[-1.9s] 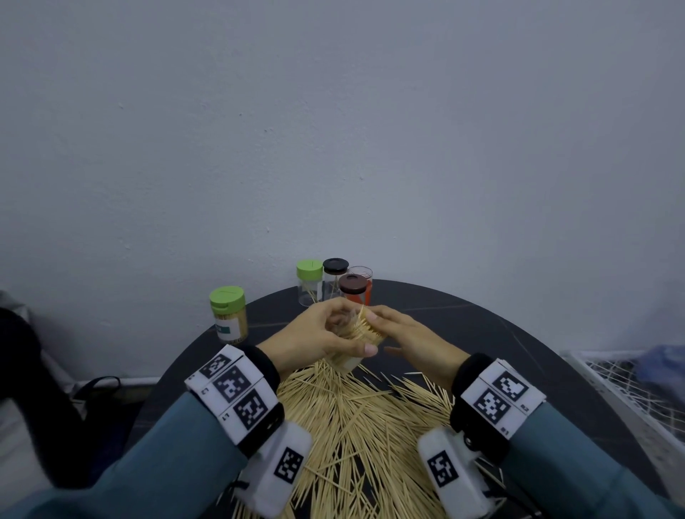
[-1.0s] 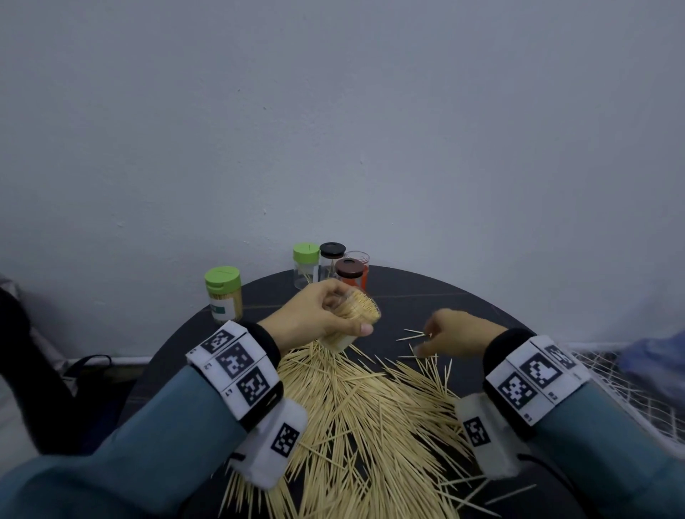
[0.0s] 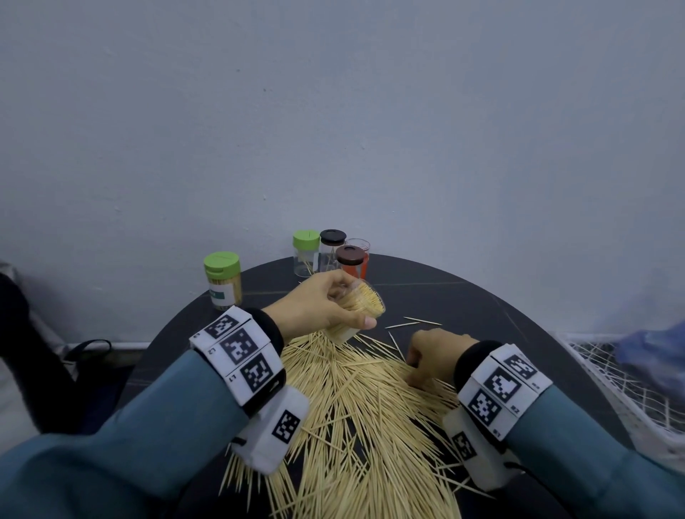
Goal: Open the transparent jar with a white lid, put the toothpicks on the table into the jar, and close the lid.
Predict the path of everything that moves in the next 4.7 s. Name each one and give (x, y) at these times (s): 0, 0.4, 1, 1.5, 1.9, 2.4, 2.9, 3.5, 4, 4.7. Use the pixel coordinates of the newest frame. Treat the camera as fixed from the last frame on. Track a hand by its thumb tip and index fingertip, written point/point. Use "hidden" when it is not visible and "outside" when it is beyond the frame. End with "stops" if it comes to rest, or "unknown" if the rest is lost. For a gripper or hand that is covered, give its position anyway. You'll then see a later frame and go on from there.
transparent toothpick jar: (354, 311) (353, 312) (352, 309) (346, 309) (349, 317) (348, 319) (346, 321) (357, 327) (356, 321) (354, 315)
bunch of toothpicks: hidden hidden (396, 351) (404, 282) (375, 277) (372, 285) (373, 296) (373, 299) (368, 292) (365, 287)
left hand: (377, 321)/(367, 288) (377, 322)/(365, 290) (373, 319)/(363, 287) (369, 315)/(358, 285) (376, 322)/(368, 293) (375, 323)/(363, 293) (373, 326)/(363, 294) (380, 334)/(371, 301) (377, 325)/(372, 299) (375, 318)/(368, 293)
right hand: (402, 375)/(407, 358) (390, 365)/(395, 358) (376, 360)/(391, 353) (392, 269)/(396, 280) (364, 271)/(366, 280) (381, 286)/(367, 277) (385, 296)/(378, 289) (380, 294)/(373, 287) (378, 277)/(368, 272) (377, 274)/(370, 265)

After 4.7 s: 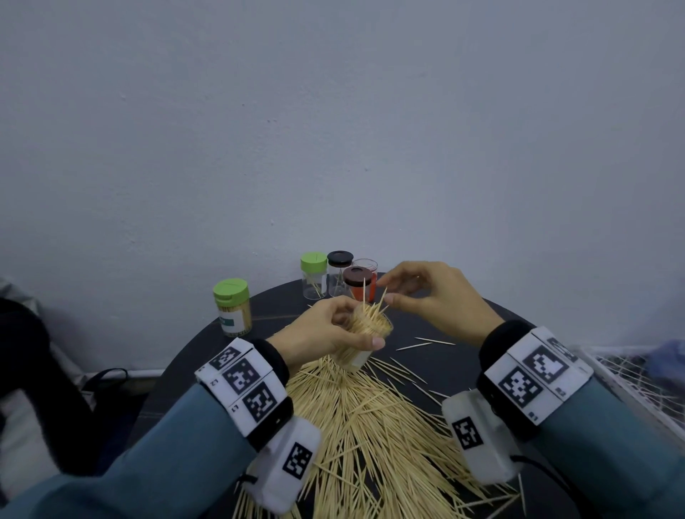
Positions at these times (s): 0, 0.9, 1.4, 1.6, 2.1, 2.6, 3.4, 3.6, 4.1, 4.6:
transparent toothpick jar: (362, 339) (356, 335) (360, 334) (361, 338) (366, 332) (347, 334) (325, 332) (321, 332) (324, 322) (337, 318)
left hand: (383, 342)/(375, 316) (377, 337)/(368, 311) (381, 330)/(376, 310) (385, 334)/(380, 312) (395, 339)/(378, 302) (376, 342)/(364, 308) (349, 336)/(336, 306) (347, 337)/(333, 307) (353, 329)/(338, 298) (358, 321)/(340, 290)
right hand: (383, 297)/(376, 288) (376, 302)/(360, 278) (371, 316)/(360, 278) (371, 316)/(362, 274) (412, 497)/(419, 396) (395, 462)/(399, 410) outside outside (359, 397)/(364, 381) (377, 381)/(390, 361)

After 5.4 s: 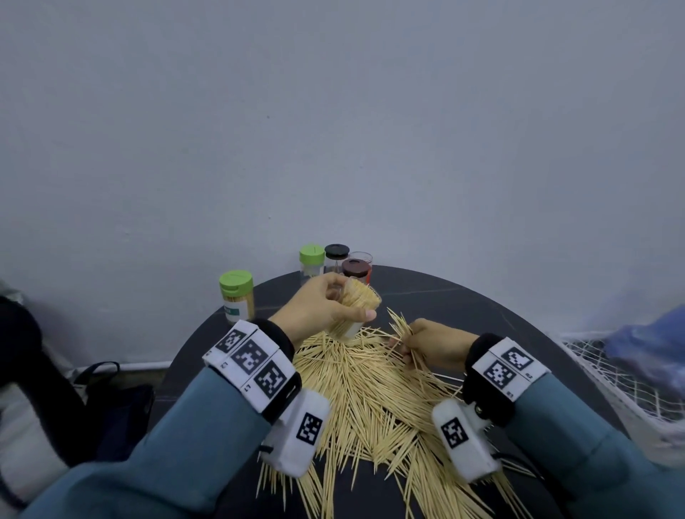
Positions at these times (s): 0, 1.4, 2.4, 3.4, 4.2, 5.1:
transparent toothpick jar: (353, 309) (366, 320) (362, 318) (361, 318) (359, 312) (358, 318)
bunch of toothpicks: (407, 337) (405, 259) (375, 283) (369, 300) hidden hidden
left hand: (373, 311)/(354, 282) (386, 323)/(371, 296) (382, 317)/(371, 292) (383, 317)/(371, 289) (380, 322)/(372, 284) (378, 330)/(369, 288)
right hand: (406, 347)/(399, 351) (405, 246)/(387, 251) (371, 273)/(352, 278) (374, 277)/(350, 270) (369, 288)/(365, 271) (362, 295)/(361, 289)

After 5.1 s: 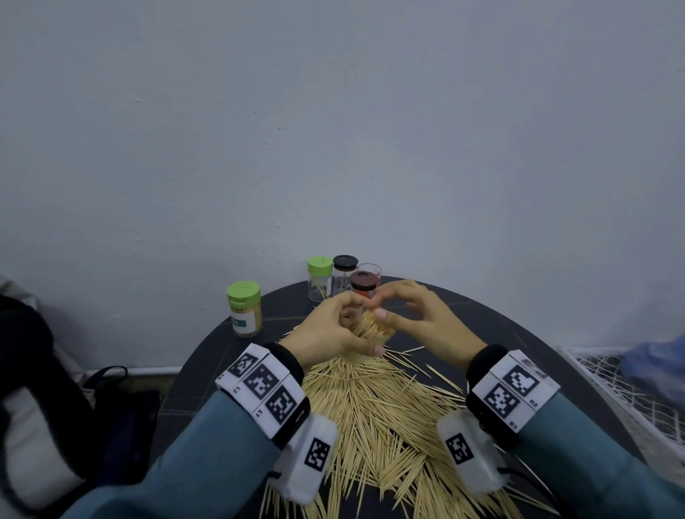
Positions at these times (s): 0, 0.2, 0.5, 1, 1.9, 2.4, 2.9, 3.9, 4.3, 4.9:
transparent toothpick jar: (366, 336) (365, 342) (363, 342) (362, 348) (351, 341) (350, 342) (352, 343) (367, 351) stops
bunch of toothpicks: hidden hidden hidden hidden hidden hidden (399, 369) (400, 272) (382, 304) (384, 307)
left hand: (386, 349)/(378, 305) (386, 357)/(381, 312) (384, 355)/(379, 312) (383, 362)/(381, 319) (369, 356)/(361, 315) (370, 356)/(362, 312) (371, 356)/(362, 314) (388, 362)/(378, 323) (384, 351)/(382, 297) (386, 354)/(379, 318)
right hand: (371, 313)/(370, 307) (367, 319)/(371, 320) (367, 319)/(360, 317) (363, 322)/(345, 335) (390, 397)/(399, 370) (387, 388)/(394, 370) (401, 370)/(403, 379) (396, 259)/(389, 262) (377, 296)/(359, 293) (391, 291)/(374, 293)

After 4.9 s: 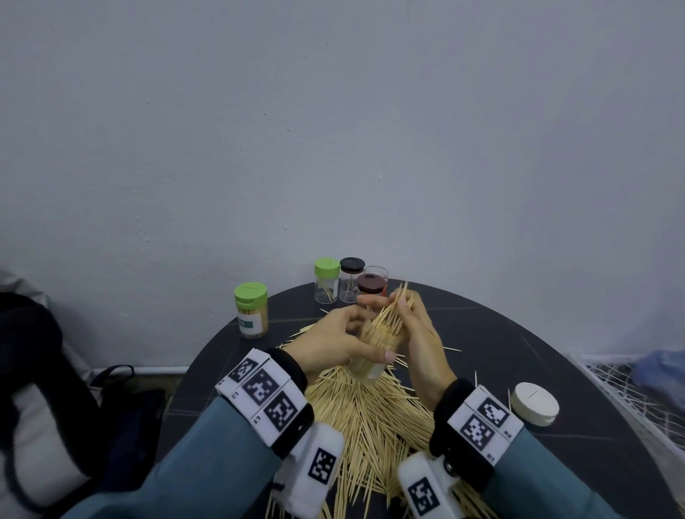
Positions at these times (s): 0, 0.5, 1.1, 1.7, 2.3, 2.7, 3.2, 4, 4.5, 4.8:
transparent toothpick jar: (372, 352) (372, 349) (369, 346) (365, 349) (359, 344) (357, 342) (358, 346) (367, 349) stops
bunch of toothpicks: hidden hidden hidden hidden hidden hidden (408, 378) (398, 287) (385, 312) (380, 319)
left hand: (394, 358)/(387, 321) (392, 354)/(386, 320) (391, 354)/(382, 315) (386, 365)/(380, 321) (377, 353)/(370, 315) (375, 353)/(366, 312) (378, 356)/(368, 316) (388, 357)/(378, 320) stops
right hand: (399, 294)/(382, 296) (401, 292)/(371, 293) (381, 304)/(366, 293) (383, 305)/(371, 306) (391, 414)/(397, 391) (399, 392)/(403, 375) (414, 376)/(411, 399) (401, 277)/(381, 285) (388, 288)/(365, 298) (383, 298)/(364, 318)

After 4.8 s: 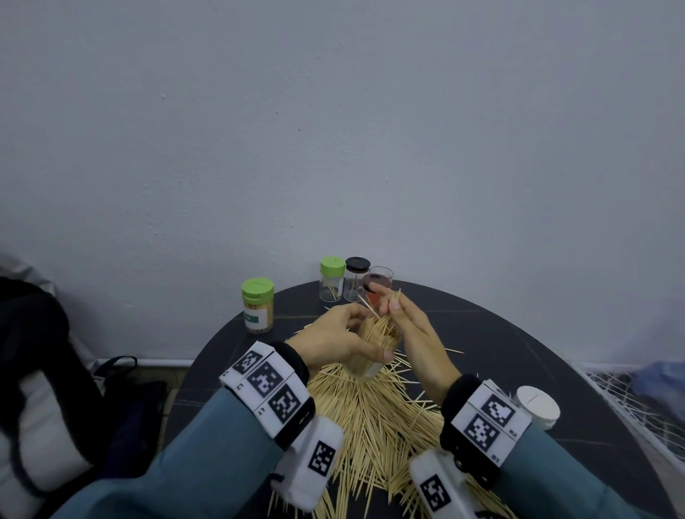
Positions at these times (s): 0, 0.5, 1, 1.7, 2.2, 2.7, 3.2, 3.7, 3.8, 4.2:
transparent toothpick jar: (371, 349) (372, 352) (374, 355) (360, 343) (365, 331) (397, 343) (409, 356) (363, 328) (345, 323) (295, 319)
white jar lid: (537, 407) (537, 407) (537, 407) (537, 407) (537, 407) (537, 407) (535, 404) (405, 308) (368, 297) (275, 293)
left hand: (395, 357)/(384, 319) (392, 360)/(383, 323) (392, 365)/(381, 326) (385, 341)/(374, 316) (383, 348)/(375, 302) (407, 360)/(409, 312) (428, 354)/(443, 317) (382, 333)/(376, 297) (370, 329)/(359, 292) (315, 324)/(307, 293)
right hand: (390, 298)/(370, 316) (388, 300)/(361, 292) (386, 307)/(373, 300) (381, 321)/(363, 294) (385, 335)/(364, 298) (464, 384)/(455, 351) (528, 404)/(510, 375) (393, 290)/(386, 289) (364, 281)/(355, 282) (297, 284)/(291, 275)

